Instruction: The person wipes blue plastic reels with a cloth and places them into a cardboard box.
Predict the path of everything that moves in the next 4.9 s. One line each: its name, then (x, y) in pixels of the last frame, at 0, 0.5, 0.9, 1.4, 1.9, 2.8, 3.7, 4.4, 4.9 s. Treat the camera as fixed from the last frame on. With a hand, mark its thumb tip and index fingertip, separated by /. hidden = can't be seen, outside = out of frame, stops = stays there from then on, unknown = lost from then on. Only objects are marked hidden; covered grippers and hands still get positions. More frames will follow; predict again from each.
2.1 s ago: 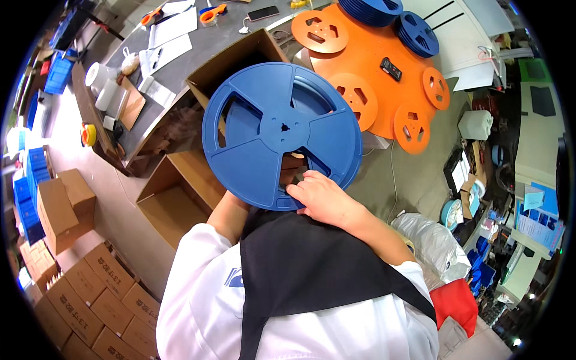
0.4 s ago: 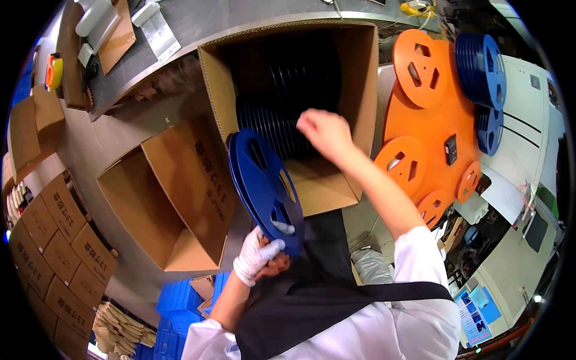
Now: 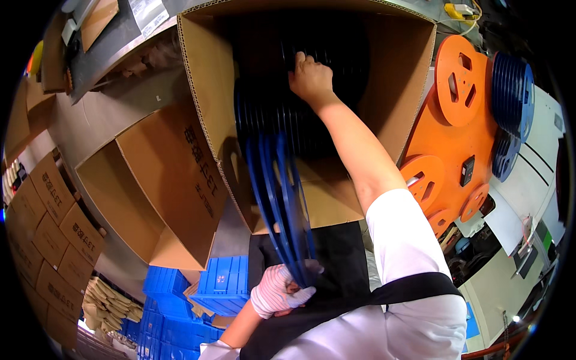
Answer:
small bunch of blue reels: (281, 207) (266, 156) (287, 93) (304, 93) (305, 89) (296, 92) hidden hidden hidden
brown wiping cloth: (301, 281) (281, 260) (279, 199) (286, 175) (289, 166) (282, 172) (278, 248) (288, 255) (306, 250)
blue plastic reel: (288, 58) (331, 68) (357, 93) (344, 87) (345, 85) (317, 81) hidden hidden hidden
left hand: (312, 288)/(314, 266) (289, 239)/(286, 206) (291, 172)/(287, 138) (301, 150)/(303, 124) (306, 139)/(303, 114) (299, 140)/(294, 114) (283, 221)/(276, 203) (290, 228)/(283, 212) (313, 223)/(305, 205)
right hand: (296, 72)/(304, 63) (347, 83)/(349, 58) (374, 133)/(387, 103) (357, 127)/(368, 99) (360, 121)/(370, 93) (327, 105)/(336, 85) (267, 88)/(266, 64) (329, 86)/(314, 67) (366, 159)/(354, 141)

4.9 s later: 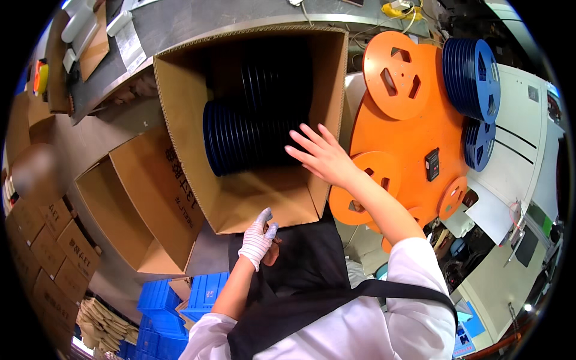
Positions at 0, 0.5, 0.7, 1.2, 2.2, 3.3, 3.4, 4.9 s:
brown wiping cloth: (271, 252) (269, 252) (275, 259) (281, 261) (279, 181) (332, 253) (332, 256) (201, 277)
tall stack of blue reels: (471, 79) (471, 79) (467, 75) (469, 78) (434, 190) (357, 306) (360, 306) (361, 293)
blue plastic reel: hidden (489, 83) (478, 78) (474, 77) (431, 191) (339, 313) (343, 312) (238, 235)
left hand: (275, 226)/(268, 210) (275, 259)/(262, 237) (282, 265)/(267, 244) (288, 267)/(273, 251) (268, 198)/(258, 166) (319, 271)/(350, 263) (301, 269)/(329, 263) (179, 253)/(188, 238)
right hand: (311, 161)/(294, 146) (464, 77)/(481, 76) (453, 52)/(457, 60) (430, 64)/(435, 63) (478, 240)/(471, 217) outside/(380, 343) outside/(382, 342) (398, 333)/(392, 318)

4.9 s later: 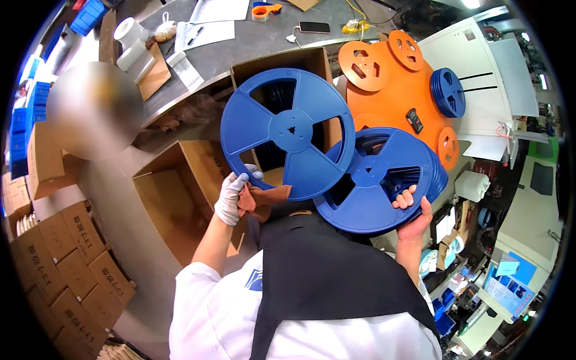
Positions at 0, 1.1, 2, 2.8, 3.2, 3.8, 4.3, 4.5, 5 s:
brown wiping cloth: (261, 200) (271, 134) hidden hidden hidden (277, 203) (267, 174) (274, 150) (282, 147)
tall stack of blue reels: (382, 181) (385, 199) (390, 141) (393, 168) (390, 173) (391, 186) (387, 187) (388, 194) (392, 205)
blue plastic reel: (290, 132) (265, 107) hidden hidden hidden hidden hidden hidden hidden
blue plastic reel: (371, 174) (377, 190) (382, 137) (387, 166) (385, 169) (318, 131) (259, 132) (257, 114) (267, 114)
blue plastic reel: hidden hidden hidden hidden hidden (381, 177) (379, 177) (382, 185) (386, 196)
left hand: (246, 174)/(252, 167) (266, 118)/(267, 118) (285, 147)/(289, 146) (311, 195)/(325, 184) (311, 197)/(325, 185) (272, 178)/(277, 174) (259, 155)/(260, 151) (263, 136)/(264, 134) (275, 137)/(268, 133)
right hand: (426, 199)/(414, 190) (416, 224)/(407, 215) (411, 175)/(402, 167) (442, 223)/(433, 212) (446, 225)/(434, 211) (428, 193)/(420, 187) (423, 202)/(415, 194) (423, 211)/(415, 203) (422, 227)/(416, 218)

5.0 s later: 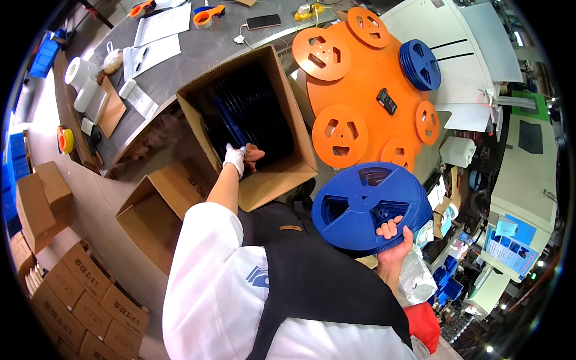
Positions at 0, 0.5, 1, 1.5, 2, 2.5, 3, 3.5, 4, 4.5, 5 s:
brown wiping cloth: (252, 156) (256, 162) (253, 184) (263, 221) (246, 216) (242, 162) (258, 175) (261, 176) (272, 223) (252, 216) (242, 164)
tall stack of blue reels: (372, 209) (363, 173) (349, 173) (368, 186) (362, 190) (371, 202) (376, 201) (363, 166) (366, 185) (361, 193) (361, 198)
blue plastic reel: (364, 200) (361, 167) (345, 171) (290, 144) (254, 152) (221, 131) hidden hidden hidden hidden hidden
blue plastic reel: hidden hidden hidden (362, 177) (355, 179) (366, 192) (372, 192) (358, 162) (307, 139) (266, 143) (211, 130)
left hand: (242, 147)/(235, 144) (274, 191)/(291, 176) (271, 206)/(280, 196) (260, 201)/(264, 193) (236, 195)/(238, 188) (230, 151)/(229, 148) (251, 160)/(241, 148) (285, 201)/(302, 191) (266, 201)/(271, 194) (239, 193)/(240, 186) (227, 152)/(223, 149)
right hand: (406, 228)/(399, 219) (431, 220)/(419, 212) (427, 217)/(413, 212) (413, 171)/(398, 170) (410, 188)/(398, 184) (414, 207)/(404, 202) (418, 218)/(409, 213) (428, 218)/(416, 214) (396, 176)/(380, 163) (397, 193)/(390, 185) (393, 207)/(386, 197)

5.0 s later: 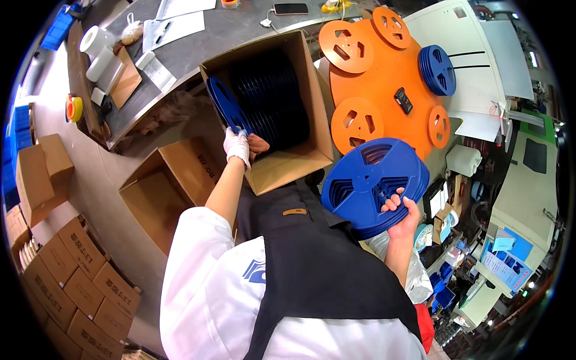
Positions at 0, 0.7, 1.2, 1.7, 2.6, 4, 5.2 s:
brown wiping cloth: (257, 145) (268, 170) (274, 185) (284, 209) (259, 161) hidden (257, 176)
tall stack of blue reels: (375, 188) (386, 182) (381, 154) (394, 181) (377, 185) (411, 154) (381, 184)
blue plastic reel: (369, 179) (378, 175) (380, 151) (336, 134) (232, 116) hidden hidden
blue plastic reel: hidden hidden hidden (389, 175) (370, 178) (364, 142) (237, 131)
left hand: (243, 132)/(239, 129) (268, 152)/(263, 136) (299, 174)/(316, 166) (285, 177)/(292, 179) (243, 141)/(245, 143) (296, 179)/(305, 169) (245, 154)/(245, 152)
right hand: (406, 199)/(400, 189) (421, 211)/(412, 203) (449, 207)/(434, 201) (422, 176)/(408, 173) (409, 189)/(401, 187) (454, 188)/(420, 151) (416, 184)/(404, 178)

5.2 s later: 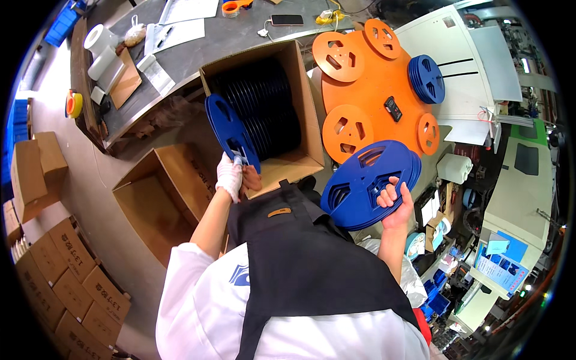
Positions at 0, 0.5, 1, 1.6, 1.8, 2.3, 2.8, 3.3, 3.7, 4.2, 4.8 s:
brown wiping cloth: (250, 178) (248, 149) (266, 152) (315, 162) (346, 169) (345, 149) (259, 146) (261, 173) (263, 197) (250, 193) (243, 150)
tall stack of blue reels: (371, 184) (373, 195) (374, 168) (375, 150) (361, 157) (365, 172) (365, 157) (379, 146) (392, 170) (367, 170) (367, 185)
blue plastic reel: (232, 134) (225, 111) hidden hidden hidden hidden hidden hidden hidden hidden hidden
blue plastic reel: (364, 179) (368, 188) (374, 162) (369, 152) (356, 156) (357, 168) (359, 157) (360, 137) (297, 127) (260, 132) (217, 111)
left hand: (239, 156)/(239, 155) (236, 132)/(232, 129) (280, 163)/(287, 144) (293, 186)/(305, 172) (342, 153)/(342, 137) (347, 126)/(348, 121) (256, 129)/(253, 119) (286, 181)/(303, 169) (254, 171)/(260, 165) (238, 170)/(241, 165) (227, 135)/(223, 134)
right hand: (406, 184)/(393, 179) (403, 201)/(392, 196) (434, 202)/(418, 192) (448, 208)/(426, 206) (436, 219)/(407, 217) (429, 230)/(394, 228) (445, 210)/(422, 210) (455, 165)/(423, 147) (418, 165)/(405, 160) (413, 168)/(395, 166) (402, 186)/(385, 184)

